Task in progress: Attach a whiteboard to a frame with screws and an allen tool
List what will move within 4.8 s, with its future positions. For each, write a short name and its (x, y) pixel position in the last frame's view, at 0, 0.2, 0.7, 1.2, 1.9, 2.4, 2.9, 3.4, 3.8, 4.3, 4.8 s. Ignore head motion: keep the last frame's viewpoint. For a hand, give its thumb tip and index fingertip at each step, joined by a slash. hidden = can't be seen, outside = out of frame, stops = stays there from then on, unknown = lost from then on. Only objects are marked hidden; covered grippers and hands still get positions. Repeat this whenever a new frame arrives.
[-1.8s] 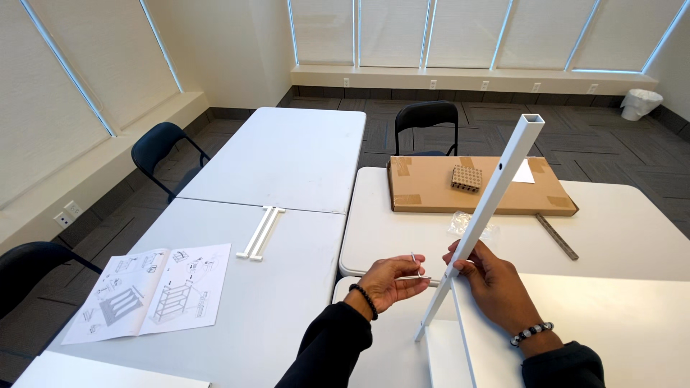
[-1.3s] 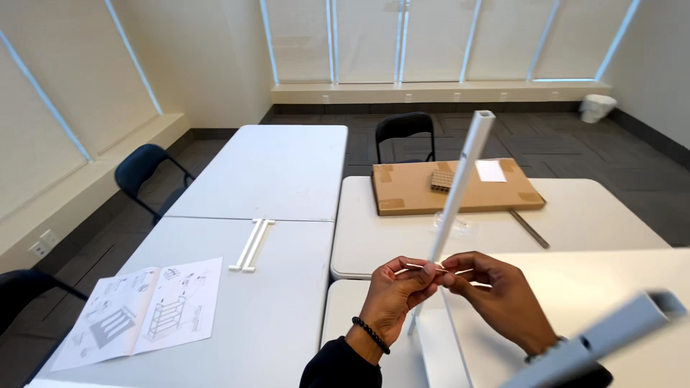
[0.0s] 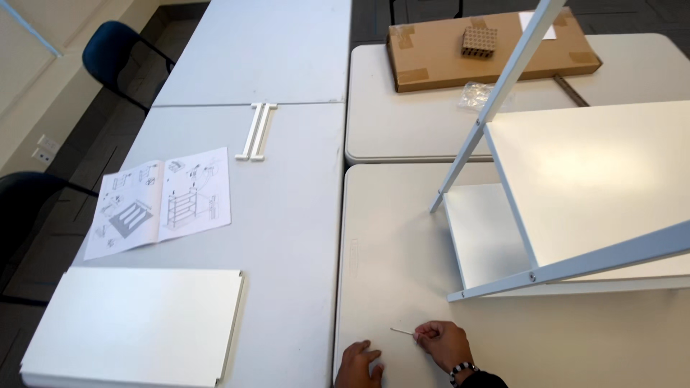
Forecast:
small metal allen key: (403, 332) (405, 334) (409, 338) (413, 343) (413, 343) (413, 343) (413, 343) (413, 343) (413, 343) (413, 343) hidden
white shelf board with notched corners: (135, 325) (135, 325) (135, 325) (135, 325) (135, 325) (135, 325) (162, 322) (156, 304) (25, 275) outside outside
left hand: (382, 366)/(379, 351) (432, 332)/(427, 312) (464, 288)/(471, 282) (406, 332)/(415, 329) outside outside/(130, 383) (163, 350)/(159, 385) (147, 345)/(170, 375) (67, 309)/(86, 293) outside outside/(85, 352)
right hand: (415, 335)/(416, 335) (436, 336)/(433, 337) (475, 339)/(472, 335) unknown

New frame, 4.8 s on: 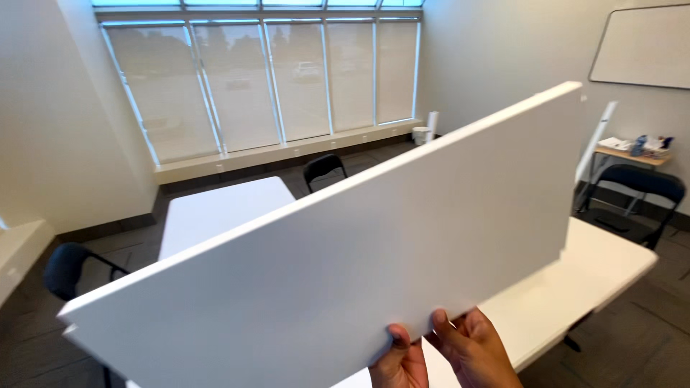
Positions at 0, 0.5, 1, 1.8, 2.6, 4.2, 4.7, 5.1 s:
white shelf board with notched corners: (350, 259) (429, 176) (454, 75) (516, 64) (489, 133) (487, 163) (482, 174) (480, 182)
left hand: (398, 326)/(367, 297) (523, 225)/(474, 212) (568, 110)/(535, 105) (542, 88)/(516, 86) (514, 140)/(488, 145) (517, 165)/(503, 179) (506, 177)/(497, 186) (505, 184)/(491, 194)
right hand: (439, 311)/(436, 306) (545, 200)/(518, 202) (552, 127)/(565, 127) (547, 104)/(535, 94) (521, 154)/(513, 142) (529, 175)/(520, 170) unknown

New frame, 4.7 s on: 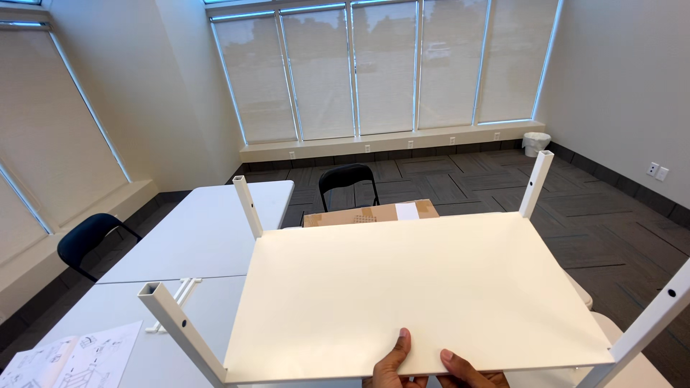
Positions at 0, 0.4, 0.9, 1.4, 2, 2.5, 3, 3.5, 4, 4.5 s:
white shelf board with notched corners: (408, 291) (406, 303) (405, 316) (404, 319) (406, 322) (402, 313) stops
left hand: (409, 330)/(397, 337) (410, 340)/(387, 344) (407, 353)/(389, 372) (413, 361)/(395, 359) (411, 369)/(402, 363) outside outside outside outside outside

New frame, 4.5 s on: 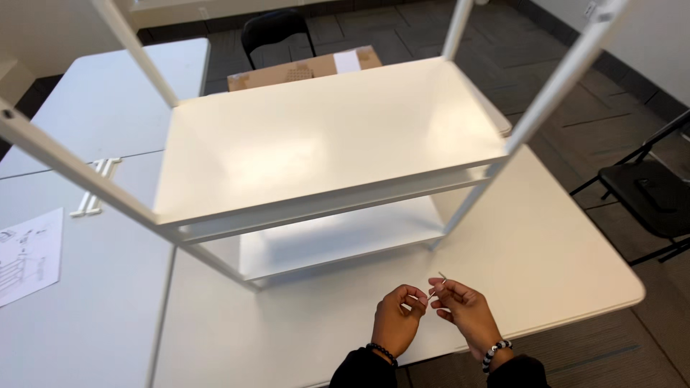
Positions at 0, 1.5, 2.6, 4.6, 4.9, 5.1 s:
small metal allen key: (438, 287) (502, 241) (502, 241) hidden hidden hidden
white shelf board with notched corners: (323, 138) (323, 138) (323, 138) hidden hidden (328, 56)
silver screw: hidden hidden (497, 168) hidden (534, 76) (539, 74)
left hand: (423, 302)/(425, 303) (446, 228)/(451, 226) (482, 248)/(482, 251) unknown
right hand: (436, 286)/(428, 284) (506, 235)/(505, 237) (504, 166)/(505, 168) (556, 91)/(542, 66) (532, 92)/(534, 62) (535, 88)/(536, 63)

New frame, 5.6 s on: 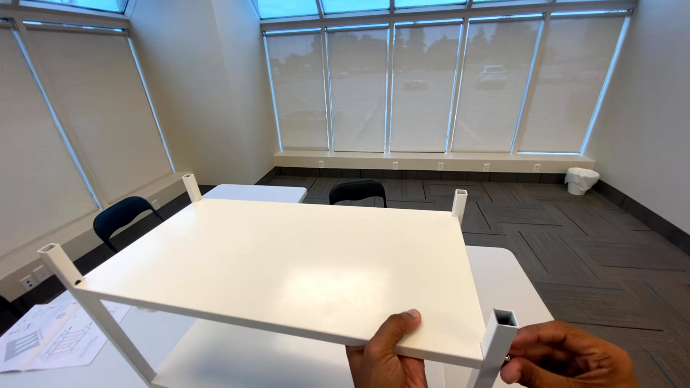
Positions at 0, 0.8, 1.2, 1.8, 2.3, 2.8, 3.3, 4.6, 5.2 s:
white shelf board with notched corners: (307, 267) (301, 264) (298, 261) (300, 263) (300, 261) (301, 264) (300, 260) (297, 259) (294, 259)
left hand: (415, 313)/(377, 285) (419, 309)/(382, 282) (421, 308)/(383, 278) (421, 308)/(385, 282) (421, 306)/(384, 281) (420, 304)/(386, 281) (421, 302)/(384, 275) stops
right hand: (498, 368)/(509, 344) (505, 360)/(508, 350) (506, 358)/(512, 343) (540, 340)/(508, 384) (533, 345)/(509, 363) (523, 351)/(506, 343) (514, 347)/(504, 344) (516, 346)/(512, 334) (512, 316)/(503, 354)

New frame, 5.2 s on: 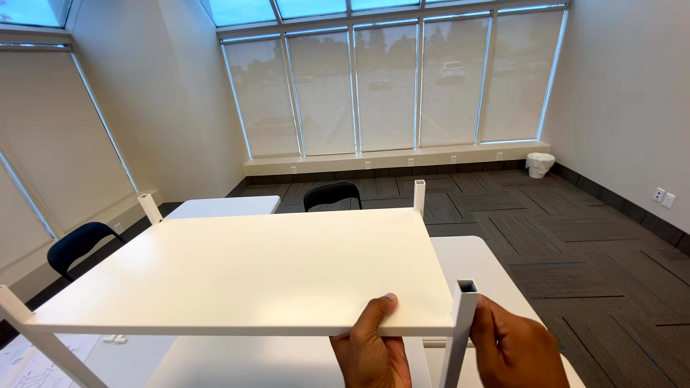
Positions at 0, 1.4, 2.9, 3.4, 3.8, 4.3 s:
white shelf board with notched corners: (265, 272) (271, 275) (275, 287) (271, 288) (312, 274) (312, 274)
left hand: (393, 299)/(354, 273) (393, 299)/(356, 277) (395, 306)/(359, 284) (381, 316)/(356, 284) outside outside
right hand: (480, 302)/(476, 340) (482, 329)/(472, 326) (482, 307)/(481, 346) (510, 323)/(519, 380) outside outside

